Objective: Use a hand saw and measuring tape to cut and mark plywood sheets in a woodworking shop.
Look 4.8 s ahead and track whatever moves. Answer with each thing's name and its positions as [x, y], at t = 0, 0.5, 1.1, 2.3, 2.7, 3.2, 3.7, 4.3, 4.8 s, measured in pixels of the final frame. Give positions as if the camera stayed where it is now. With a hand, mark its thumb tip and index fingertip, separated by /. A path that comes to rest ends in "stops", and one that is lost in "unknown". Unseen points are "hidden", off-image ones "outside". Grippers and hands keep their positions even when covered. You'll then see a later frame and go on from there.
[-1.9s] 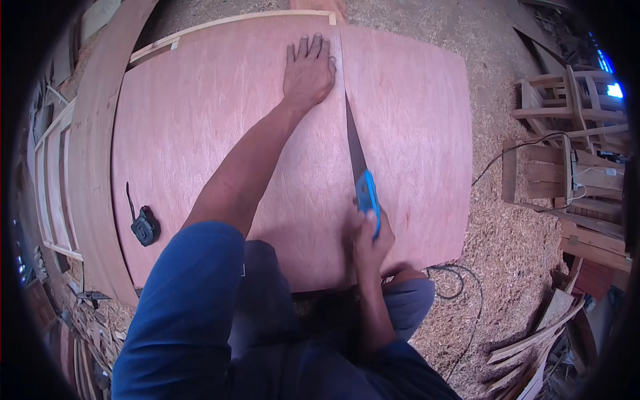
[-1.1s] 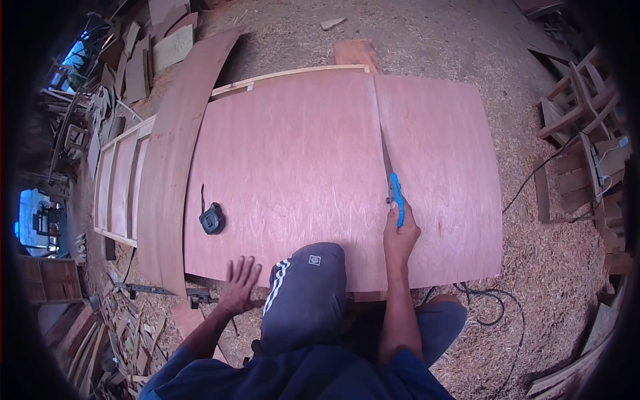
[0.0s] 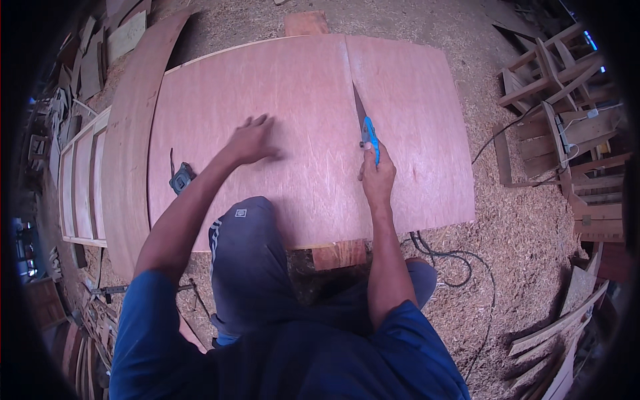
hand saw with blue handle: [367, 125] [382, 161] [370, 125] [382, 167] [386, 172] [380, 161] [381, 165] [377, 163] [382, 185]
left hand: [279, 155]/[270, 118] [352, 147]/[320, 103] unknown
right hand: [368, 156]/[368, 151] [391, 171]/[387, 168] [380, 146]/[378, 144] [390, 176]/[385, 176] [394, 178]/[388, 180] [389, 180]/[385, 183] [392, 199]/[386, 197] [386, 190]/[385, 184] [390, 202]/[387, 198]

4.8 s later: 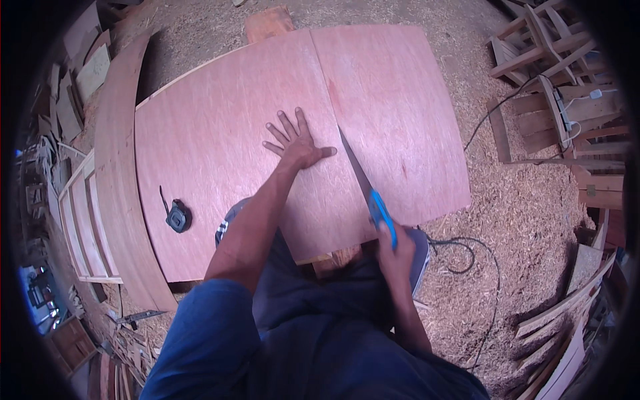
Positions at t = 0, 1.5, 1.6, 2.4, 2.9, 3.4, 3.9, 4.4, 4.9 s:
hand saw with blue handle: [370, 195] [361, 174] [357, 165] [358, 167] [359, 176] [368, 200] [378, 222] [373, 219] [366, 200]
right hand: [380, 213]/[378, 207] [371, 206]/[371, 198] [365, 199]/[366, 192] [366, 202]/[368, 193] [370, 209]/[372, 200] [378, 225]/[379, 216] [384, 240]/[386, 232] [379, 235]/[381, 228] [375, 226]/[376, 218]

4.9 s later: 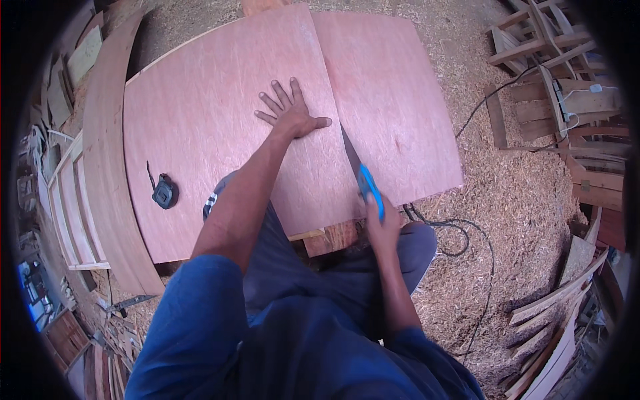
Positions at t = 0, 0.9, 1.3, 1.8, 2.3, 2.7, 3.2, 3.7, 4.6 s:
hand saw with blue handle: [361, 173] [366, 167] [363, 162] [374, 200] [379, 215] [372, 195] [379, 212] [384, 228] [386, 236]
left hand: [330, 123]/[291, 81] [335, 122]/[300, 76] [330, 128]/[299, 77] [342, 173]/[306, 123] unknown
right hand: [371, 200]/[371, 192] [370, 199]/[371, 193] [365, 195]/[369, 188] [386, 228]/[384, 217] [389, 235]/[385, 233] [381, 226]/[380, 217] [388, 236]/[385, 232] [392, 245]/[387, 239] [395, 248]/[391, 255]

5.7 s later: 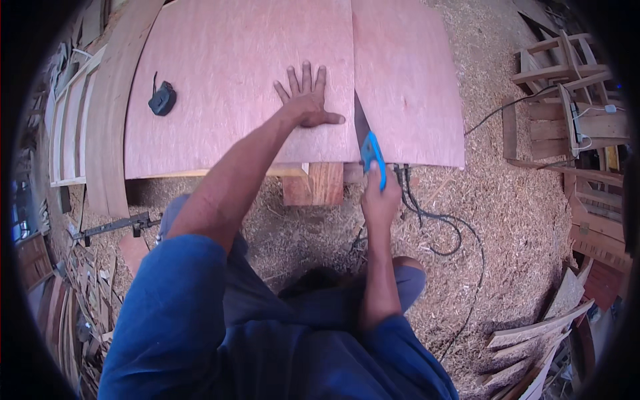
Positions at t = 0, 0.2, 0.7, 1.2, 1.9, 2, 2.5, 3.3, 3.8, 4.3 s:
hand saw with blue handle: [368, 143] [376, 201] [373, 197] [373, 182] [375, 204] [370, 161] [377, 167] [367, 142] [370, 147] [382, 194]
right hand: [377, 192]/[372, 195] [384, 218]/[375, 219] [382, 220]/[376, 225] [381, 214]/[376, 216] [382, 217]/[381, 208] [375, 189]/[375, 183] [380, 213]/[376, 215] [372, 177]/[370, 177] [375, 170]/[374, 166] [386, 238]/[385, 230]

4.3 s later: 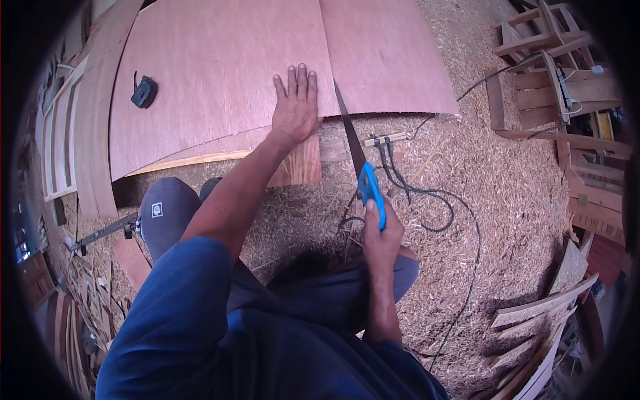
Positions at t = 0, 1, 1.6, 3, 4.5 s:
hand saw with blue handle: [362, 168] [362, 161] [346, 109] [346, 109] [349, 121]
right hand: [370, 213]/[369, 206] [371, 175]/[366, 181] [355, 146]/[358, 142] [356, 145]/[353, 151] [358, 153]/[356, 153]

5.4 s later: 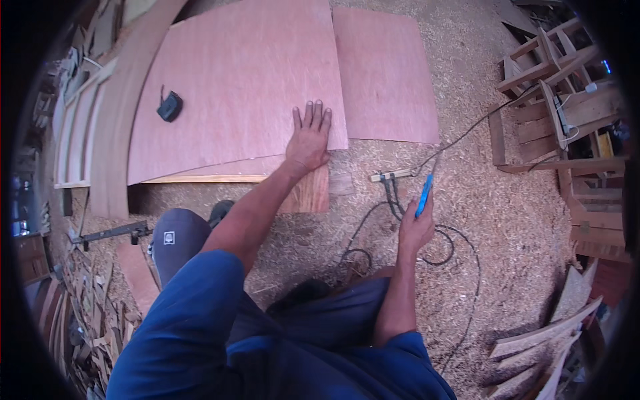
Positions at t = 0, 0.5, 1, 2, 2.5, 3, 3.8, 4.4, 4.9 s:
hand saw with blue handle: [428, 185] [407, 204] [390, 213] stops
black tape measure with green tape: [170, 107] [170, 107] [164, 117] [180, 168] [232, 179] [240, 177] [244, 177] [230, 175] [178, 182]
left hand: [327, 149]/[327, 108] [357, 163]/[358, 124] [206, 113]/[198, 95] [155, 167]/[160, 161] [134, 192]/[136, 193] [137, 190]/[140, 191] [138, 188]/[140, 188] [148, 196]/[142, 198] [139, 190]/[140, 184]
right hand: [414, 203]/[425, 195] [385, 226]/[403, 207] [363, 191]/[376, 176] [326, 168]/[328, 146] [395, 167]/[396, 162] [400, 165]/[403, 162] [384, 161]/[407, 162] [385, 158]/[403, 152] [284, 165]/[293, 156]

